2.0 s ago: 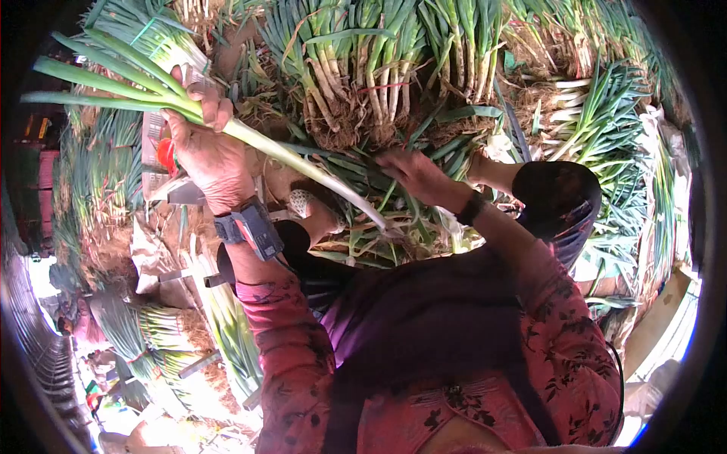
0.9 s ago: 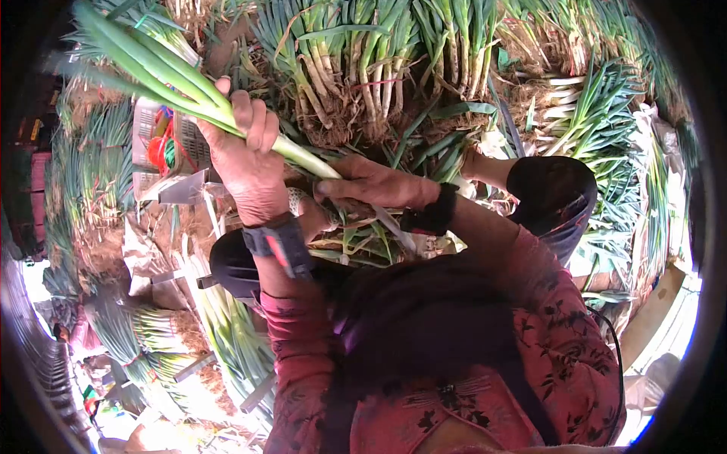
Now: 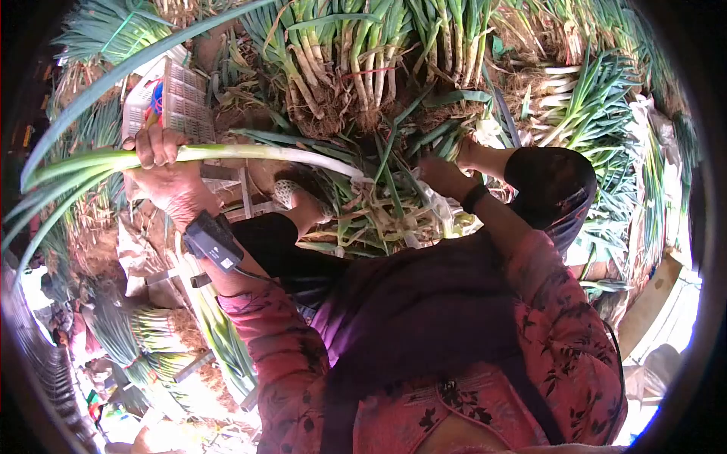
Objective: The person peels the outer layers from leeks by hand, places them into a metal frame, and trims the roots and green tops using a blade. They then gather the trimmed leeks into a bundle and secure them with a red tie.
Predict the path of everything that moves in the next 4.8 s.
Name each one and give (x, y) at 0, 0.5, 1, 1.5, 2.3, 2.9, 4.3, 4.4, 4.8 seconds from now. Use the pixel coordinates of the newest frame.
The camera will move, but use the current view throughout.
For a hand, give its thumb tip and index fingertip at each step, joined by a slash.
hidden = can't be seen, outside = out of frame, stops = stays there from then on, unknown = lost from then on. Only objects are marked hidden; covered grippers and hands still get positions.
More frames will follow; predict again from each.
slender peeled leek: (202, 152) (186, 188) (154, 209) (213, 291) (213, 291) (203, 275) (243, 269) (236, 270) (214, 277)
peeled leek with roots: hidden hidden hidden hidden hidden (235, 258) (271, 270) (260, 273) (237, 284)
left hand: (114, 153)/(134, 150) (143, 158)/(159, 155) (92, 210)/(107, 198) (377, 312)/(318, 173) (249, 297)/(243, 280) (226, 292)/(213, 289) (254, 310)/(239, 311) (250, 312)/(237, 313) (233, 311)/(219, 312)
right hand: (422, 181)/(418, 169) (358, 241)/(357, 226) (479, 204)/(477, 178) (383, 224)/(377, 195) (370, 172)/(342, 144) (206, 241)/(198, 243) (238, 235)/(231, 241) (226, 238)/(219, 243) (200, 250)/(192, 253)

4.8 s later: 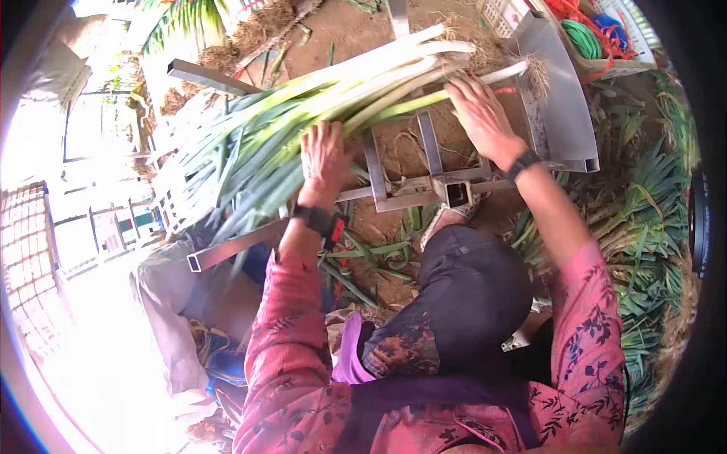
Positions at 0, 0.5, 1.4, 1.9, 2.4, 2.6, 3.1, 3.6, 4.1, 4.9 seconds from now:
peeled leek with roots: (369, 112) (377, 134) (389, 172) (404, 171) stops
peeled leek with roots: hidden hidden (379, 111) (404, 109) (437, 153) (418, 154) (422, 164) (396, 169) (424, 167) (424, 167)
peeled leek with roots: hidden hidden hidden hidden hidden hidden hidden (325, 78) (430, 141) (422, 150)
left hand: (345, 148)/(339, 124) (306, 104)/(297, 94) (297, 179)/(288, 187) (355, 155)/(349, 139) (390, 164)/(395, 143) (358, 175)/(356, 160) (365, 186)/(361, 164) (319, 110)/(317, 89) (400, 155)/(402, 132) (382, 168)/(373, 149)
right hand: (460, 104)/(451, 85) (492, 166)/(486, 141) (486, 173)/(479, 161) (484, 174)/(481, 161) (504, 146)/(497, 139) (501, 141)/(494, 137) (497, 163)/(493, 147) (500, 167)/(493, 150) (503, 169)/(498, 152) (498, 153)/(492, 137)

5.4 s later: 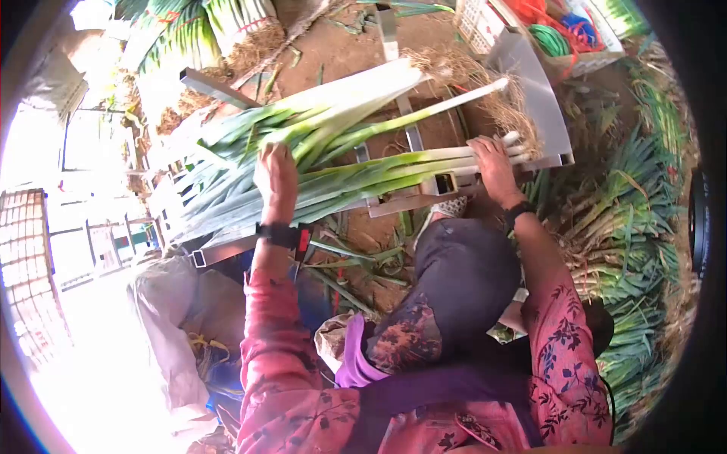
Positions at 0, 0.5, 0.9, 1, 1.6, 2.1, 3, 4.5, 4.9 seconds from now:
thick peeled leek: (307, 100) (307, 102) (442, 139) (431, 126) (412, 147) (413, 146) (412, 150) (427, 147) hidden
peeled leek with roots: hidden hidden hidden hidden hidden hidden (346, 115) (371, 114) (432, 133)
left hand: (291, 153)/(288, 151) (301, 113)/(297, 100) (434, 147)/(433, 135) (421, 134)/(422, 123) (393, 157)/(398, 127) (258, 139)/(244, 106) (397, 161)/(385, 147) (354, 133)/(353, 116) (430, 141)/(428, 131)
right hand: (479, 158)/(472, 142) (477, 158)/(472, 142) (480, 158)/(474, 141) (480, 159)/(473, 142) (464, 144)/(460, 129) (462, 144)/(459, 128) (479, 145)/(476, 134) stops

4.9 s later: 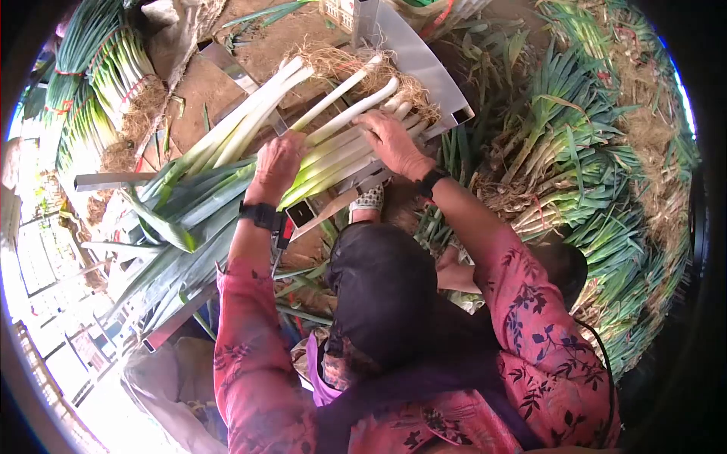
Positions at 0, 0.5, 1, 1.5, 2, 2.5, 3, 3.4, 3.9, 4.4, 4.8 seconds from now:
slender peeled leek: (301, 123) (301, 123) (283, 138) (152, 141) (229, 151) (317, 168) stops
peeled leek with roots: (310, 140) (288, 154) (294, 153) (294, 153) (294, 153) hidden hidden hidden hidden hidden hidden
peeled leek with roots: hidden hidden hidden hidden (201, 146) (201, 146) (205, 127) (173, 56) (297, 124) (293, 126) (285, 138)
left hand: (309, 150)/(305, 140) (261, 179)/(240, 167) (268, 141)/(270, 137) (164, 148)/(175, 154) unknown
right hand: (364, 135)/(357, 121) (348, 128)/(340, 115) (349, 128)/(340, 115) (353, 130)/(342, 115) (353, 128)/(344, 113) (353, 130)/(343, 117) (351, 129)/(342, 114) (352, 130)/(340, 114) (352, 130)/(344, 117) (340, 105)/(335, 91) (349, 115)/(345, 103)

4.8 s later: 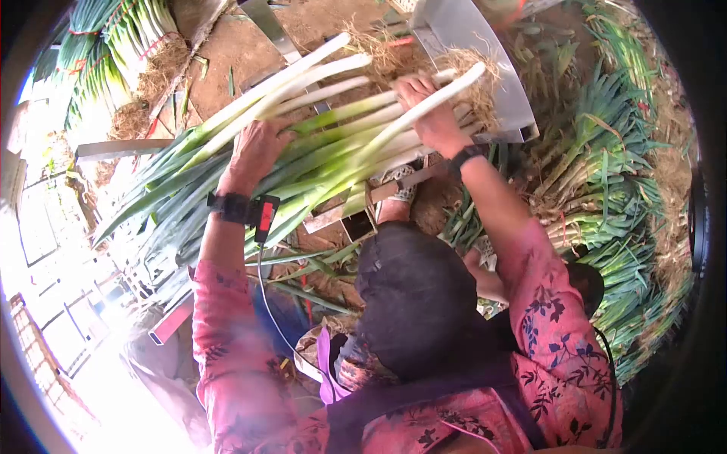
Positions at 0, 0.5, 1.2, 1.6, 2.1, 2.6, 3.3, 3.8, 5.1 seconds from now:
peeled leek with roots: (332, 117) (342, 123) (310, 125) (310, 125) (310, 125) hidden hidden hidden hidden
thick peeled leek: (244, 119) (244, 119) (233, 124) (231, 127) (271, 96) (293, 105) (321, 103) (316, 99) (296, 118)
left hand: (294, 142)/(294, 126) (331, 143)/(320, 103) (245, 133)/(242, 139) (206, 144)/(192, 148) (263, 120)/(253, 111) (300, 120)/(295, 90) (301, 118)/(297, 96) (304, 114)/(302, 93) (246, 125)/(240, 113)
right hand: (401, 100)/(399, 87) (398, 92)/(393, 74) (403, 100)/(399, 90) (403, 101)/(398, 89) (407, 101)/(402, 87) (404, 99)/(399, 87) (405, 101)/(402, 86) (399, 73)/(392, 59) (405, 93)/(399, 70)

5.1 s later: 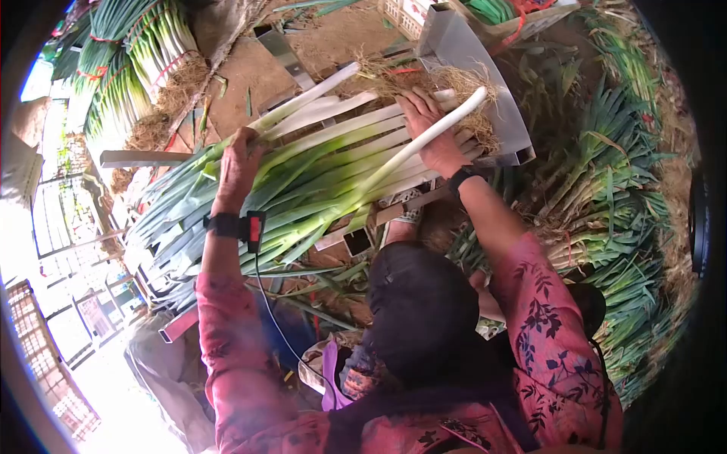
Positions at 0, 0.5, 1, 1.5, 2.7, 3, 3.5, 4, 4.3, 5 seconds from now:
peeled leek with roots: (275, 133) (348, 103) (318, 118) (321, 117) (302, 136) (302, 136) hidden hidden hidden hidden
curved peeled leek: hidden hidden hidden hidden (271, 138) (266, 136) (339, 107) (315, 103) (306, 92) (55, 87)
left hand: (260, 148)/(255, 136) (342, 114)/(345, 94) (307, 125)/(309, 113) (306, 130)/(309, 112) (257, 151)/(252, 145) (255, 146)/(255, 136) (356, 110)/(352, 99) (303, 116)/(299, 103) (294, 105)/(287, 97) (39, 156)/(31, 133)
right hand: (409, 120)/(403, 98) (412, 119)/(403, 97) (411, 119)/(403, 97) (398, 104)/(392, 86) unknown

